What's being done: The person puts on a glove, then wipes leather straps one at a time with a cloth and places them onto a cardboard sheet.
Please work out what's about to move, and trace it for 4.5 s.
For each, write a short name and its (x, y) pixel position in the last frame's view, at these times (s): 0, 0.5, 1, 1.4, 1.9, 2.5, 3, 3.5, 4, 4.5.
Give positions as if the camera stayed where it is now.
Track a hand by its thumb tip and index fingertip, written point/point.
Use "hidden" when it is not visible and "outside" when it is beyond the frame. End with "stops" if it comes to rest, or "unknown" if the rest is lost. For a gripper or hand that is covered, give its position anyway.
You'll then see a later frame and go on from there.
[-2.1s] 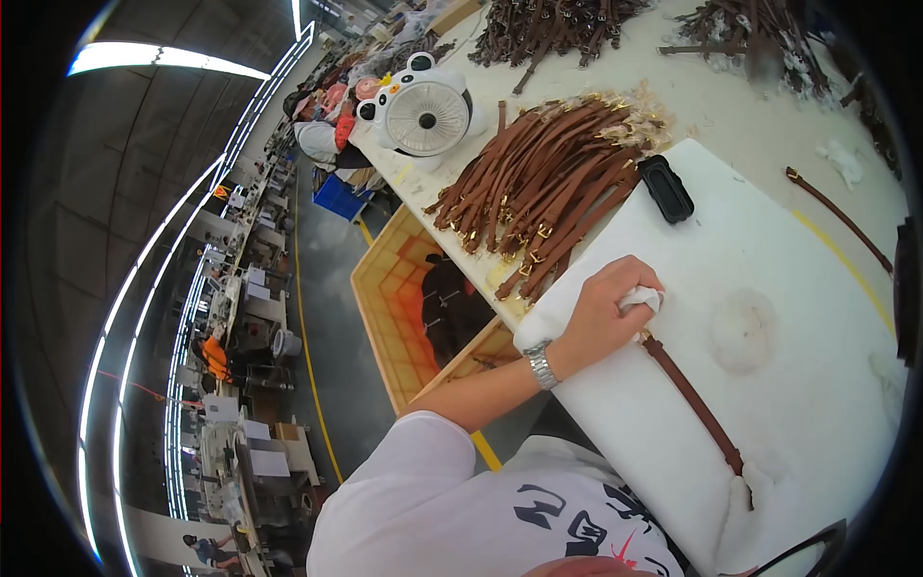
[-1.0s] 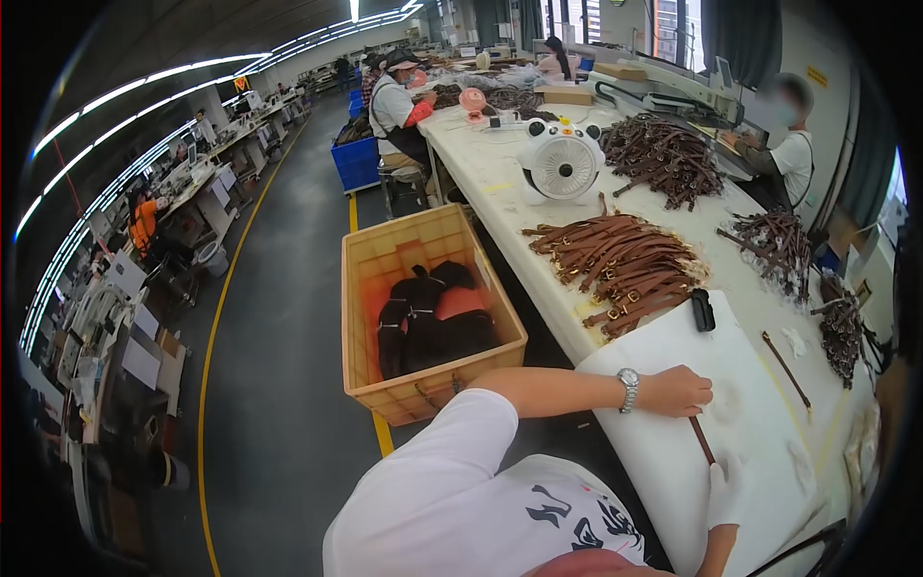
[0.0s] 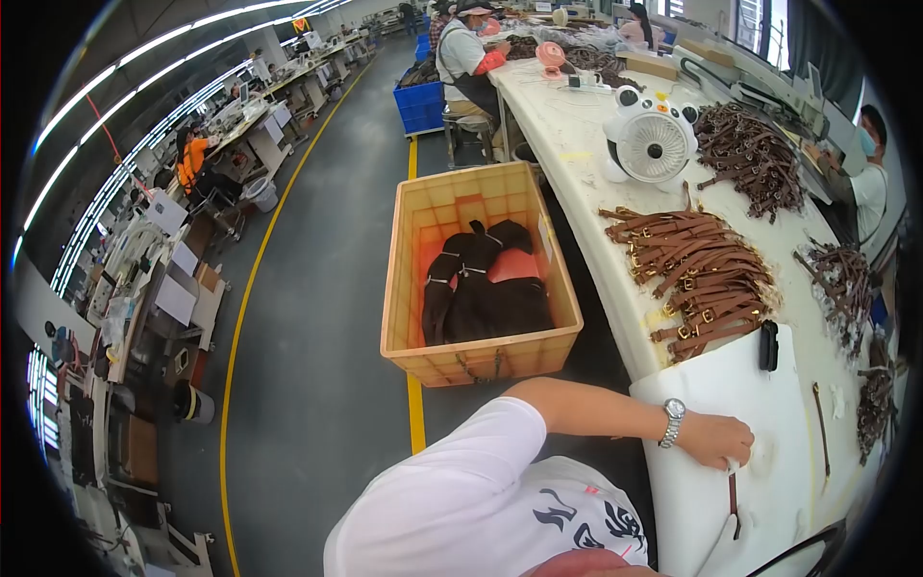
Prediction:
brown leather strap with gold buckle: (733, 493) (734, 492) (734, 486) (737, 487) (733, 487) (732, 483) (733, 489) (732, 484) (732, 511) (730, 515)
small white wiping cloth: (731, 464) (739, 444) (752, 406) (736, 461) (732, 454) (727, 446) (731, 479) (733, 453) (730, 507) (729, 511)
left hand: (720, 471)/(733, 465) (730, 460)/(747, 449) (749, 419)/(763, 405) (728, 461)/(744, 460) (724, 470)/(734, 474) (722, 448)/(733, 450) (729, 469)/(737, 473) (730, 445)/(741, 450) (725, 495)/(737, 502) (726, 500)/(734, 505)
right hand: (734, 514)/(739, 507) (732, 520)/(744, 510) (729, 523)/(742, 512) (734, 519)/(744, 506) (730, 517)/(736, 503) (728, 520)/(736, 506) (725, 521)/(736, 505) (725, 523)/(734, 507) (727, 553)/(738, 543) (722, 552)/(732, 543)

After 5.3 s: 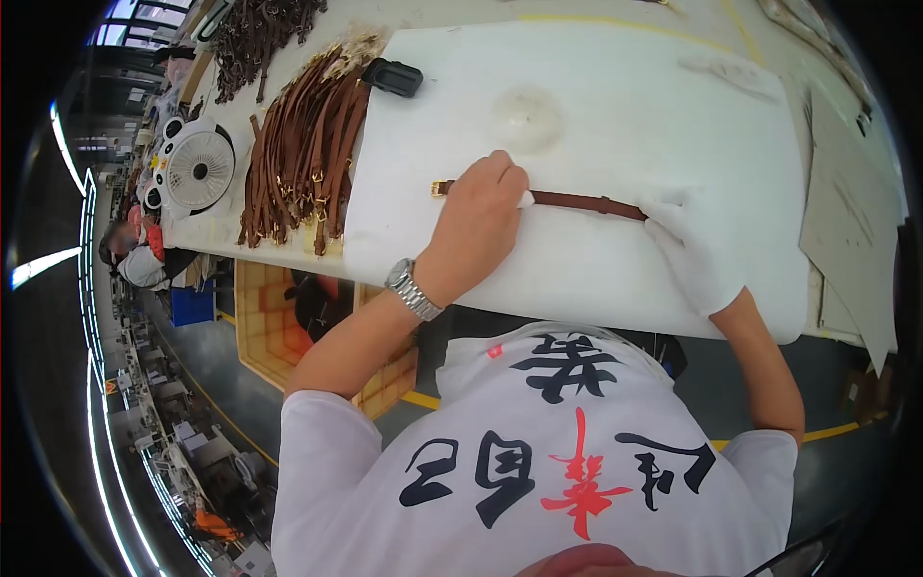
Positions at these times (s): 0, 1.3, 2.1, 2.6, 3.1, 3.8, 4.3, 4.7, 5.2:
brown leather strap with gold buckle: (548, 199) (580, 202) (548, 200) (563, 202) (584, 206) (572, 205) (595, 189) hidden (855, 144)
small white wiping cloth: (525, 199) (569, 185) (658, 218) (462, 182) (486, 196) (467, 170) (441, 159) stops
left hand: (506, 204)/(517, 191) (561, 190)/(582, 182) (633, 203)/(648, 203) (457, 185)/(462, 175) (481, 198)/(493, 186) (487, 160)/(490, 159) (458, 146)/(460, 146) (464, 150)/(466, 150) (467, 151)/(467, 153)
right hand: (657, 227)/(650, 203) (660, 228)/(654, 213) (670, 234)/(670, 219) (671, 232)/(674, 220) (675, 232)/(675, 227) (656, 222)/(660, 217) (705, 218)/(686, 198) unknown

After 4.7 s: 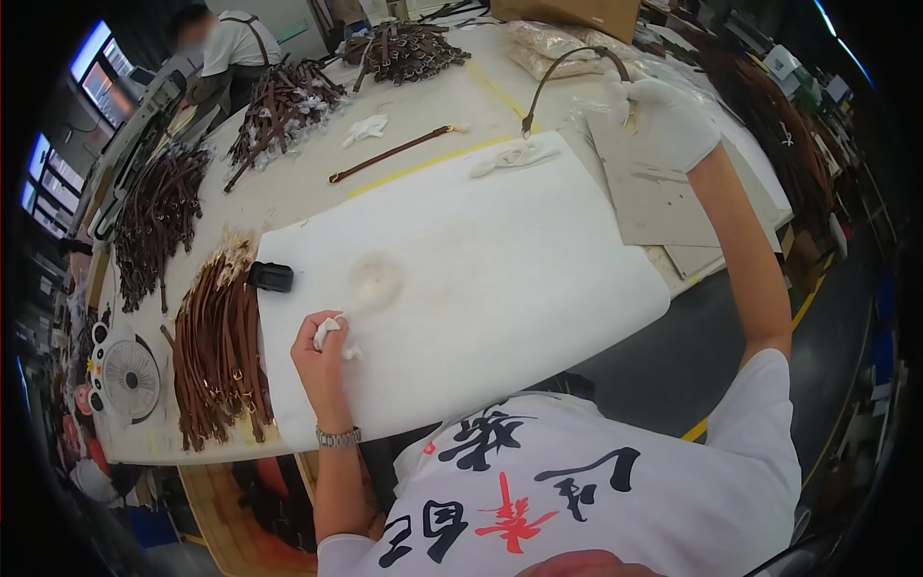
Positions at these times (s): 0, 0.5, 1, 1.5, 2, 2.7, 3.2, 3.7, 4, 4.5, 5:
brown leather strap with gold buckle: (571, 53) (638, 127) (627, 133) (626, 148) (626, 99) (421, 358) (427, 344) (439, 340) (408, 351) (423, 346) (425, 346)
small white wiping cloth: (330, 335) (330, 335) (335, 335) (339, 336) (333, 334) (293, 340) (341, 354) (386, 356) (379, 362) (369, 371) (370, 361)
left hand: (340, 320)/(342, 320) (342, 320)/(344, 322) (343, 321)/(345, 323) (348, 324)/(349, 322) (344, 318)/(345, 320) (288, 326)/(288, 322) (352, 352)/(348, 338) (387, 364)/(389, 349) (459, 347)/(466, 332) (358, 374)/(364, 363) (358, 364)/(360, 354)
right hand: (620, 90)/(592, 75) (643, 159)/(630, 147) (624, 181)/(624, 177) (641, 194)/(640, 194) (646, 100)/(623, 84) (503, 322)/(475, 313) (510, 317)/(493, 303) (527, 314)/(513, 305) (522, 320)/(508, 311) stops

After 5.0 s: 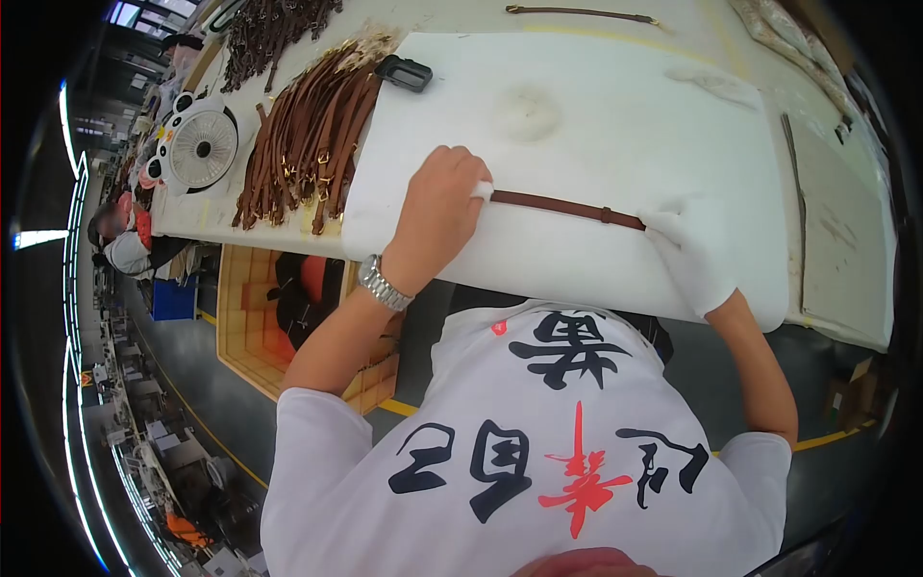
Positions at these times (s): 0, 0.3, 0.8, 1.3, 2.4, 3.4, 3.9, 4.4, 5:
brown leather strap with gold buckle: (551, 203) (559, 198) (578, 206) (563, 203) (565, 202) (568, 203) (549, 199) (542, 194) (558, 188)
small white wiping cloth: (483, 190) (529, 195) (595, 206) (656, 228) (667, 235) (659, 239) (608, 198) (572, 181) (645, 233)
left hand: (467, 189)/(476, 179) (516, 197)/(526, 190) (572, 194)/(584, 190) (639, 218)/(655, 217) (653, 228)/(673, 227) (640, 230)/(658, 232) (601, 197)/(609, 192) (596, 174)/(589, 177) (634, 234)/(653, 228)
right hand: (657, 233)/(651, 215) (655, 231)/(651, 216) (660, 230)/(663, 216) (670, 239)/(662, 219) (679, 245)/(674, 225) (678, 247)/(675, 234) (680, 247)/(676, 223) (654, 236)/(640, 218) (663, 230)/(642, 195)

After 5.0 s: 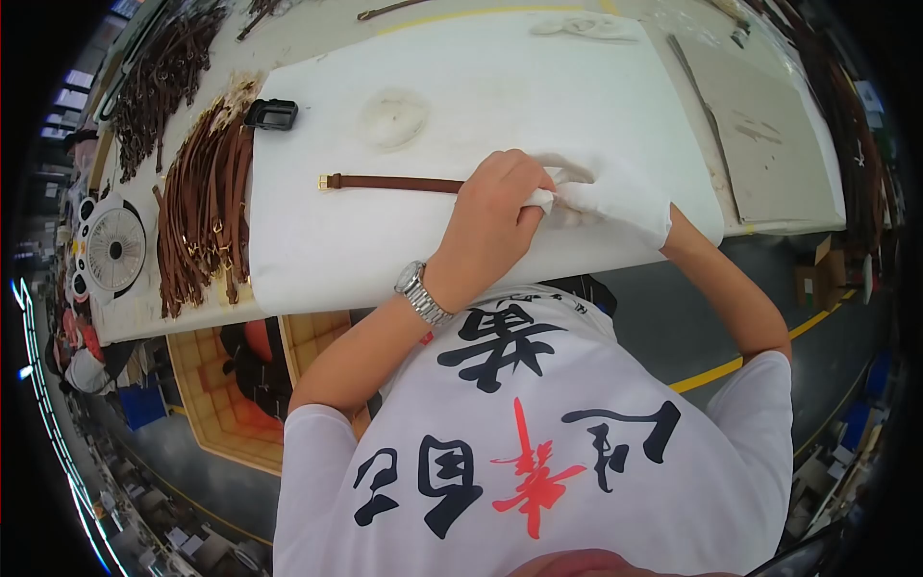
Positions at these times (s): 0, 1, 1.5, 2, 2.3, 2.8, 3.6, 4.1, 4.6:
brown leather strap with gold buckle: (436, 185) (435, 183) (461, 184) (448, 183) (456, 184) (425, 185) (438, 185) (435, 187) (423, 189)
small white wiping cloth: (539, 201) (517, 198) (452, 158) (433, 177) (443, 180) (515, 199) (359, 178) (411, 181) (335, 186)
left hand: (529, 204)/(546, 192) (499, 198)/(510, 188) (449, 161)/(455, 151) (425, 181)/(431, 172) (436, 188)/(441, 177) (498, 200)/(510, 188) (359, 181)/(361, 169) (402, 187)/(406, 176) (336, 184)/(333, 178)
right hand: (558, 191)/(528, 161) (573, 196)/(562, 183) (569, 206)/(556, 181) (556, 204)/(543, 179) (551, 206)/(541, 182) (552, 192)/(552, 188) (559, 197)/(544, 184) (560, 201)/(539, 184) (553, 194)/(538, 182)

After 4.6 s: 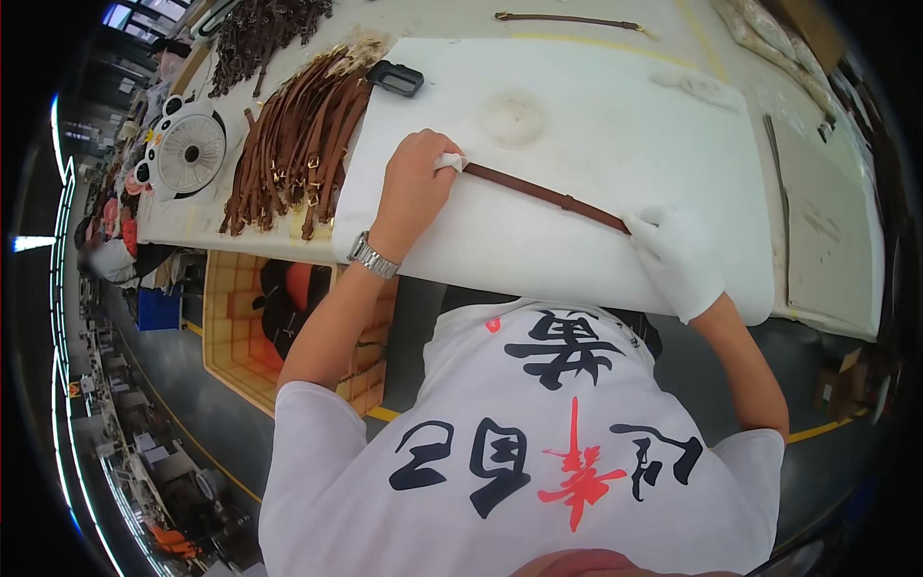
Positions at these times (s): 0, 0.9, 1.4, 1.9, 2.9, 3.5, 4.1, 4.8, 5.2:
brown leather strap with gold buckle: (534, 190) (540, 194) (564, 194) (849, 109) (857, 245) (864, 249) (868, 233) hidden hidden
small white wiping cloth: (450, 162) (495, 185) (488, 161) (482, 173) (485, 178) (487, 177) (482, 176) (484, 168) (490, 170)
left hand: (451, 160)/(451, 153) (484, 191)/(497, 184) (510, 164)/(507, 162) (496, 168)/(500, 163) (495, 168)/(495, 172) (495, 169)/(497, 171) (499, 173)/(495, 175) (497, 166)/(498, 159) (503, 165)/(503, 162)

